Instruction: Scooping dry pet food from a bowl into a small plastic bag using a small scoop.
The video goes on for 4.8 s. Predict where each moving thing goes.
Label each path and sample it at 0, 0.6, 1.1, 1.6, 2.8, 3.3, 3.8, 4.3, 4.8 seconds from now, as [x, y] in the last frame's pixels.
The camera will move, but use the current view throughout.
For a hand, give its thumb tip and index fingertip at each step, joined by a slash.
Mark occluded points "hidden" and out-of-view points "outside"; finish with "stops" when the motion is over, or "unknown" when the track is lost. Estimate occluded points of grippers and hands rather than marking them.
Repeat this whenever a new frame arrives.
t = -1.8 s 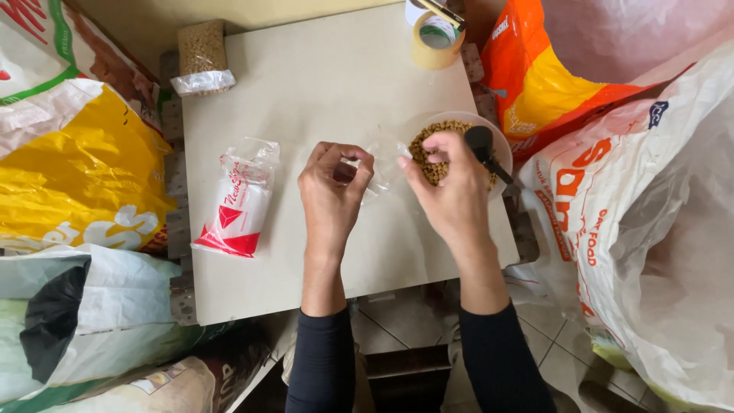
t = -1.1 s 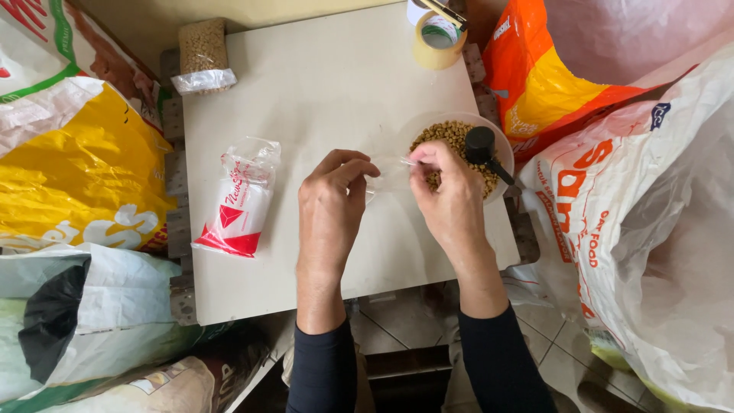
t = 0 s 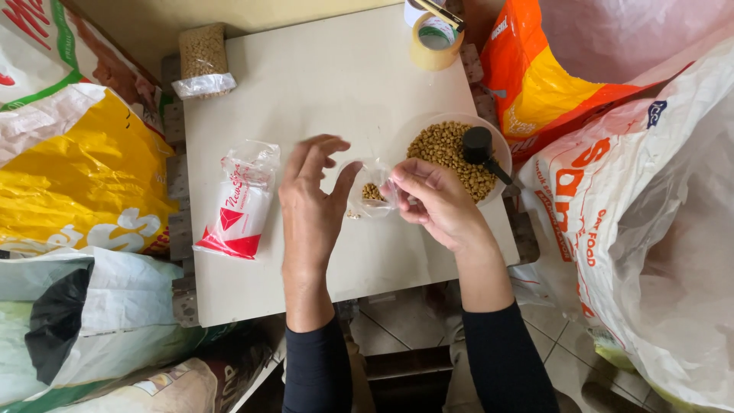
small clear plastic bag: [374, 190] [373, 190] [379, 188] [384, 191] [376, 180] [383, 173] [390, 167] [386, 173] [389, 163]
left hand: [359, 161]/[349, 149] [363, 171]/[358, 186] [365, 175]/[370, 175] [352, 197]/[366, 194] [340, 187]/[361, 152] [354, 175]/[372, 144] [370, 170]/[384, 139] [375, 173]/[366, 190] [369, 149]/[377, 167]
right hand: [395, 173]/[390, 180] [394, 169]/[389, 175] [372, 188]/[382, 167] [414, 177]/[414, 175] [394, 178]/[379, 161] [510, 181]/[522, 159] [504, 185]/[510, 173] [500, 182]/[501, 173] [494, 168]/[493, 164]

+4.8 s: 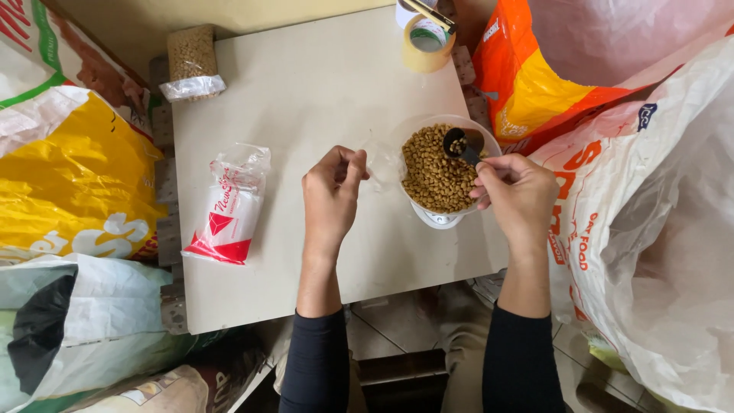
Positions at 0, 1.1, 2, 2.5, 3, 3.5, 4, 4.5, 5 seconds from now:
small black scoop: [464, 147] [452, 120] [474, 143] [473, 145] [481, 146] [472, 142] [427, 121] [405, 126] [487, 149]
left hand: [357, 153]/[366, 171] [343, 156]/[349, 180] [354, 167]/[353, 169] [359, 162]/[365, 156] [366, 176]/[383, 140] [372, 158]/[368, 180] [363, 151]/[365, 186] [363, 150]/[364, 187] [360, 169]/[357, 184]
right hand: [484, 170]/[483, 165] [476, 149]/[474, 143] [502, 170]/[503, 154] [496, 175]/[500, 160] [483, 180]/[488, 172] [494, 163]/[492, 160] [449, 163]/[451, 155] [434, 162]/[433, 154] [433, 174]/[444, 143]

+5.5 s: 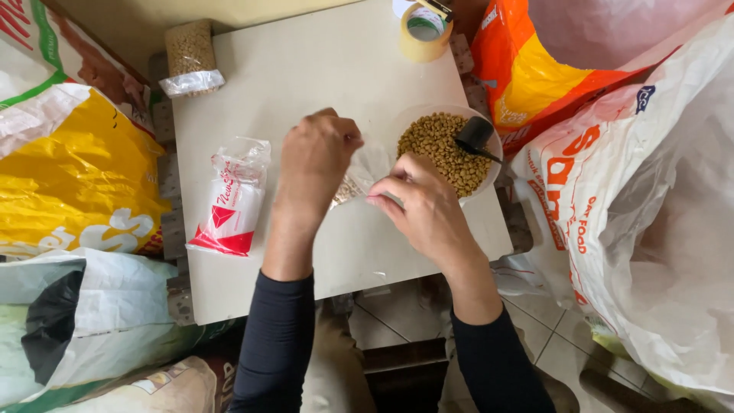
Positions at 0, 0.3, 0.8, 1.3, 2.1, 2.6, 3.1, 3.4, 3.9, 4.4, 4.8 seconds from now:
small clear plastic bag: [359, 174] [322, 160] [387, 167] [386, 158] [379, 148] [375, 145] [372, 145] [365, 145] [369, 146] [375, 147] [379, 145]
small black scoop: [476, 138] [476, 138] [476, 138] [477, 134] [486, 140] [465, 141] [422, 109] [383, 114] [390, 109] [473, 117] [454, 123]
left hand: [358, 144]/[356, 144] [307, 124]/[310, 116] [362, 145]/[378, 139] [357, 158]/[380, 144] [392, 164]/[382, 179] [386, 145]/[385, 165] [376, 147]/[380, 168] [369, 149]/[375, 169] [367, 150]/[373, 168] [371, 142]/[375, 166] [378, 146]/[380, 168]
right hand: [376, 199]/[376, 199] [330, 204]/[330, 199] [398, 168]/[389, 158] [483, 144]/[495, 124] [503, 165]/[504, 158] [483, 163]/[479, 163] [444, 154]/[445, 148] [418, 156]/[420, 152] [433, 149]/[430, 141] [488, 151]/[489, 145] [471, 161]/[470, 152]

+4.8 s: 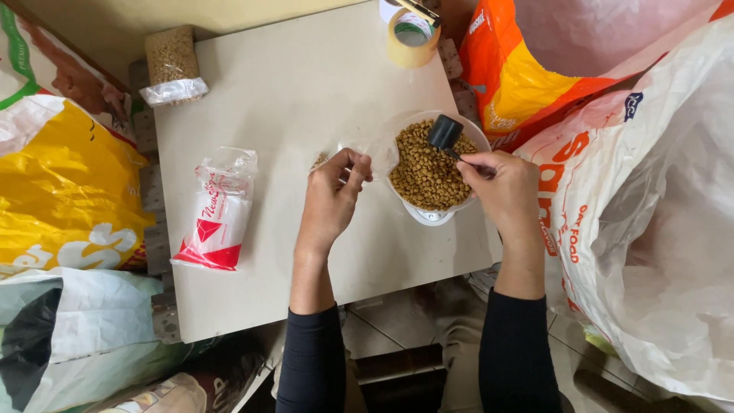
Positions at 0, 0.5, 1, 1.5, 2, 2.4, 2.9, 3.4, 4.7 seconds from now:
small clear plastic bag: [368, 155] [363, 155] [361, 154] [360, 161] [362, 156] [364, 156] [366, 155] [367, 159] [352, 159]
small black scoop: [446, 134] [439, 148] [419, 123] [379, 134] [448, 114] [462, 138] [464, 155] [439, 135] [406, 149]
left hand: [367, 156]/[370, 178] [363, 162]/[369, 177] [357, 160]/[364, 177] [356, 161]/[363, 179] [355, 162]/[360, 181] [355, 161]/[362, 183] [358, 162]/[363, 184] [359, 163]/[364, 183] [343, 164]/[349, 180]
right hand: [464, 168]/[462, 159] [460, 170]/[458, 165] [446, 156]/[446, 149] [413, 167]/[411, 157] [473, 150]/[472, 139] [486, 160]/[488, 147] [479, 177]/[476, 172] [462, 162]/[460, 156] [436, 174]/[433, 163]

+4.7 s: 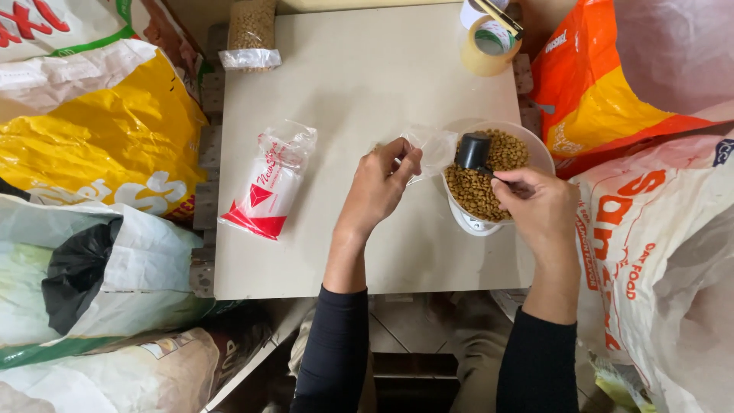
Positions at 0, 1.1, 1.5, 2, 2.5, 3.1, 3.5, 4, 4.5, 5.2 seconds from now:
small black scoop: [474, 154] [524, 153] [513, 164] [491, 133] [446, 134] [502, 140] [486, 203] [515, 159] [535, 157] [510, 156]
right hand: [499, 185]/[499, 172] [540, 194]/[541, 181] [528, 195]/[527, 186] [513, 174]/[514, 165] [473, 173]/[472, 164] [535, 162]/[533, 158] [532, 213]/[528, 198] [552, 180]/[551, 165] [555, 189]/[557, 177] [537, 183]/[536, 176]

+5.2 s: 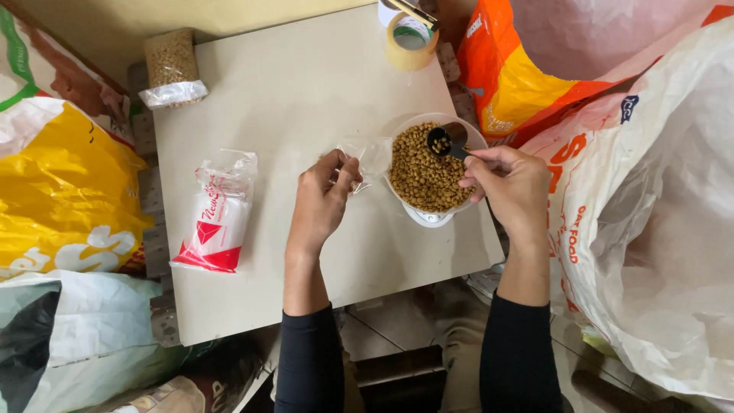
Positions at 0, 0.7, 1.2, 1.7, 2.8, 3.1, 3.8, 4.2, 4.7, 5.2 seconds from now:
small clear plastic bag: [364, 159] [356, 166] [356, 156] [357, 157] [358, 167] [360, 165] [363, 164] [361, 165] [356, 165] [348, 172]
small black scoop: [443, 143] [365, 136] [458, 139] [436, 150] [372, 138] [445, 123] [474, 163] [456, 157] [400, 129] [358, 139]
left hand: [354, 161]/[358, 180] [344, 161]/[349, 179] [345, 160]/[350, 180] [345, 161]/[352, 179] [346, 164]/[353, 181] [345, 165]/[352, 185] [350, 166]/[356, 187] [347, 166]/[354, 185] [343, 164]/[350, 184] [338, 166]/[345, 184]
right hand: [471, 164]/[470, 158] [397, 169]/[396, 159] [464, 157]/[467, 154] [456, 182]/[456, 171] [403, 169]/[402, 163] [471, 152]/[471, 146] [486, 191]/[486, 182] [478, 171]/[477, 168] [428, 162]/[430, 154] [389, 172]/[390, 164]

